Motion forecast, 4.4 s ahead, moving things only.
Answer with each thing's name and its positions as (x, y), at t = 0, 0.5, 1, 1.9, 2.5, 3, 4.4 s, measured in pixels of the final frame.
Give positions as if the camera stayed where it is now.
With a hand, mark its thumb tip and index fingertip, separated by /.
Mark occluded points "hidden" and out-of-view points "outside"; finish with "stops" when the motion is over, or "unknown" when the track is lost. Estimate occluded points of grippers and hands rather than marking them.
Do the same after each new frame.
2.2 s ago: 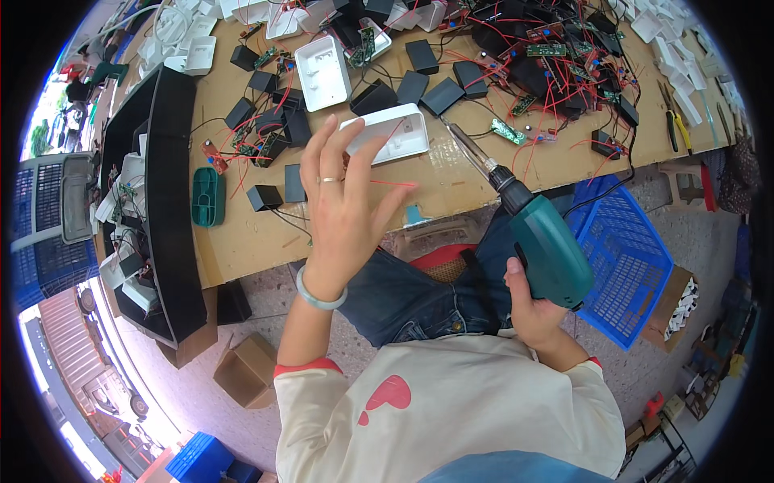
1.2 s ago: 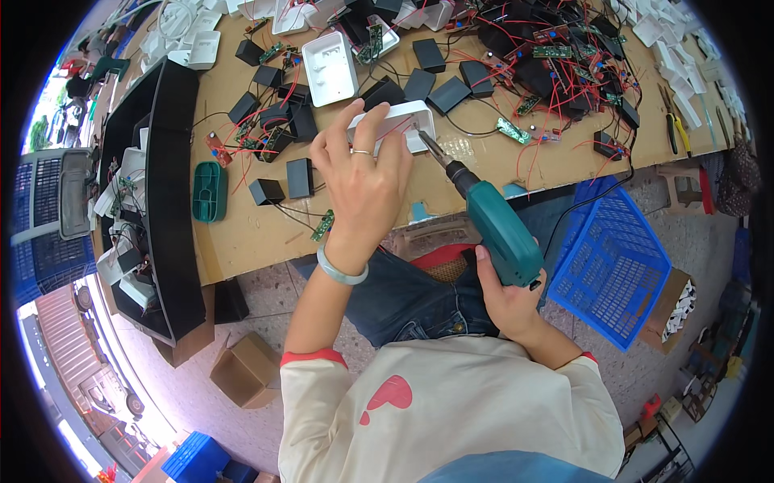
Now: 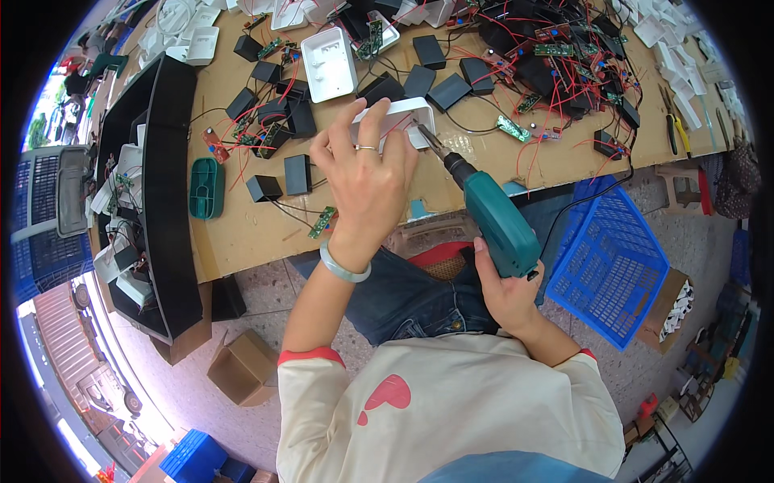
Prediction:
green soldering gun: (496, 220) (496, 221) (497, 224) (498, 221) (498, 222) (499, 222) (566, 237)
right hand: (476, 249)/(490, 225) (477, 251)/(492, 225) (478, 250)/(493, 225) (477, 248)/(492, 224) (480, 249)/(496, 223) (481, 250)/(496, 224) (526, 253)/(541, 230)

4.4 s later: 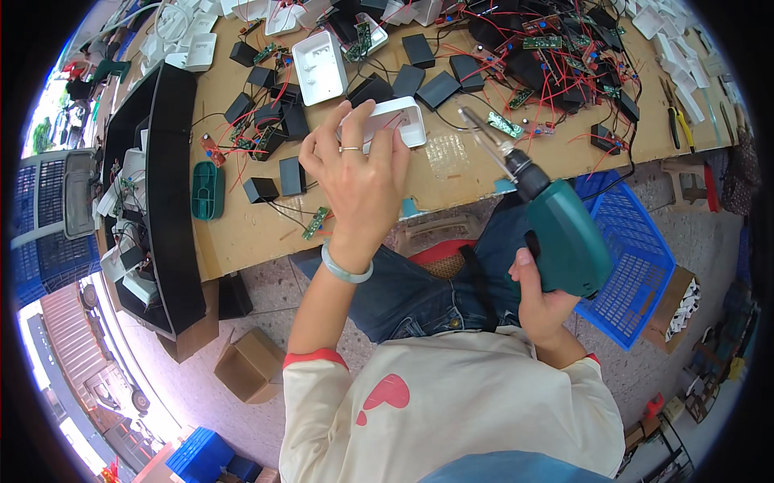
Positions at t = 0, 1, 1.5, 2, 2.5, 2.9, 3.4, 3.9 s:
green soldering gun: (561, 234) (497, 217) (492, 219) (505, 222) (574, 234) (575, 231) (575, 231) (559, 241)
right hand: (521, 251)/(535, 228) (475, 244)/(489, 221) (477, 247)/(492, 223) (480, 248)/(496, 224) (527, 249)/(543, 227) (529, 247)/(545, 227) (529, 247)/(543, 229) (515, 260)/(528, 237)

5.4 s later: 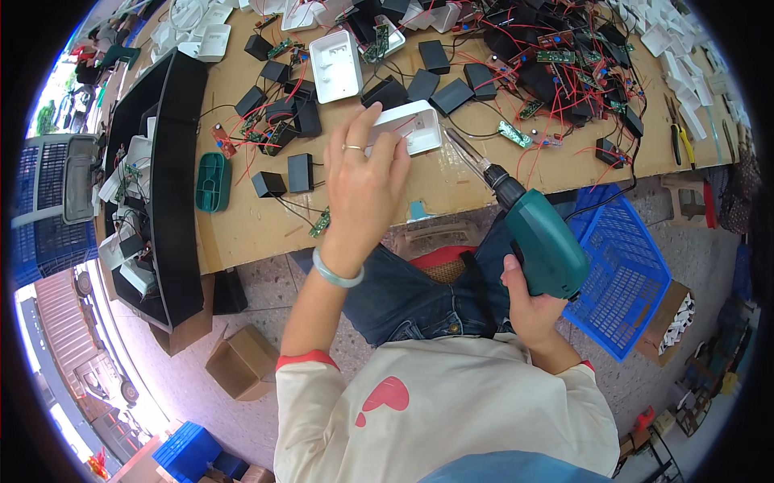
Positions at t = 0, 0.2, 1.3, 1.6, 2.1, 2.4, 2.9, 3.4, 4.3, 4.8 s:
green soldering gun: (542, 239) (530, 235) (514, 216) (514, 218) (513, 217) (521, 219) (513, 215) (514, 213) (522, 214) (562, 227)
right hand: (506, 259)/(519, 237) (500, 257)/(511, 241) (492, 240)/(505, 222) (493, 243)/(505, 222) (492, 246)/(504, 224) (495, 245)/(509, 225) (493, 242)/(503, 222) (496, 244)/(502, 225) (501, 245)/(509, 227) (521, 252)/(533, 232)

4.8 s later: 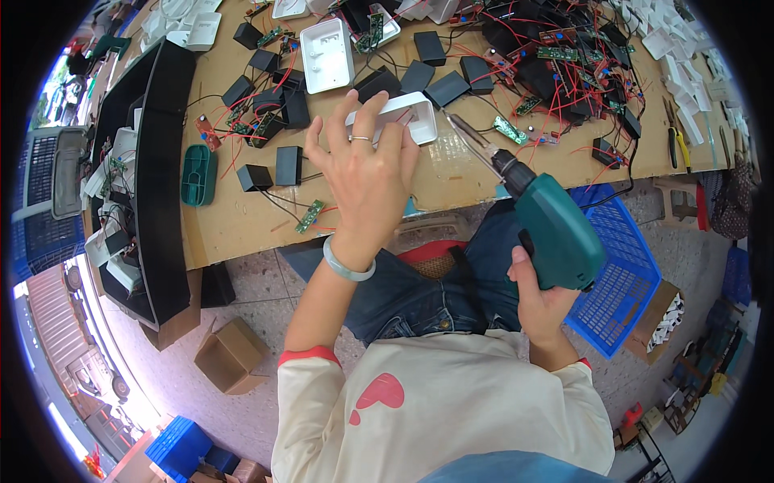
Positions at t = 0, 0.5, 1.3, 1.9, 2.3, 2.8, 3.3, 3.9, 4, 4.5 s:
green soldering gun: (556, 227) (572, 231) (570, 233) (557, 208) (571, 226) (569, 232) (541, 245) (602, 193) (607, 182) (617, 160)
thin red wire lead: (400, 117) (400, 117) (390, 130) (396, 123) (395, 125) (398, 127) (395, 127) (388, 135) stops
left hand: (406, 136)/(396, 138) (406, 134)/(396, 136) (372, 143)/(369, 136) (384, 142)/(380, 139) (384, 147)/(378, 145) (390, 155)/(385, 150) (396, 157)/(390, 149) (385, 163)/(379, 157) stops
right hand: (514, 251)/(527, 231) (527, 252)/(542, 229) (523, 254)/(537, 231) (521, 240)/(520, 214) (537, 252)/(542, 230) (539, 255)/(542, 243) (533, 271)/(549, 249) (572, 218)/(568, 186) (608, 209)/(571, 175) (638, 184)/(591, 145)

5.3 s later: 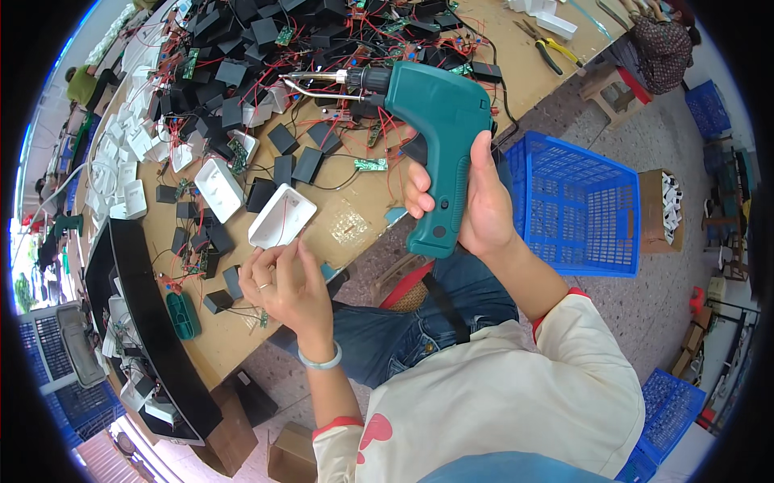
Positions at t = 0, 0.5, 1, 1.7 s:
green soldering gun: (440, 121) (432, 121) (420, 140) (439, 258)
left hand: (299, 248)/(294, 244) (299, 247)/(294, 245) (294, 244)/(291, 243) (298, 229)/(292, 229)
right hand: (494, 124)/(405, 132) (474, 125)/(397, 135) (414, 195)/(398, 175) (430, 284)/(426, 267)

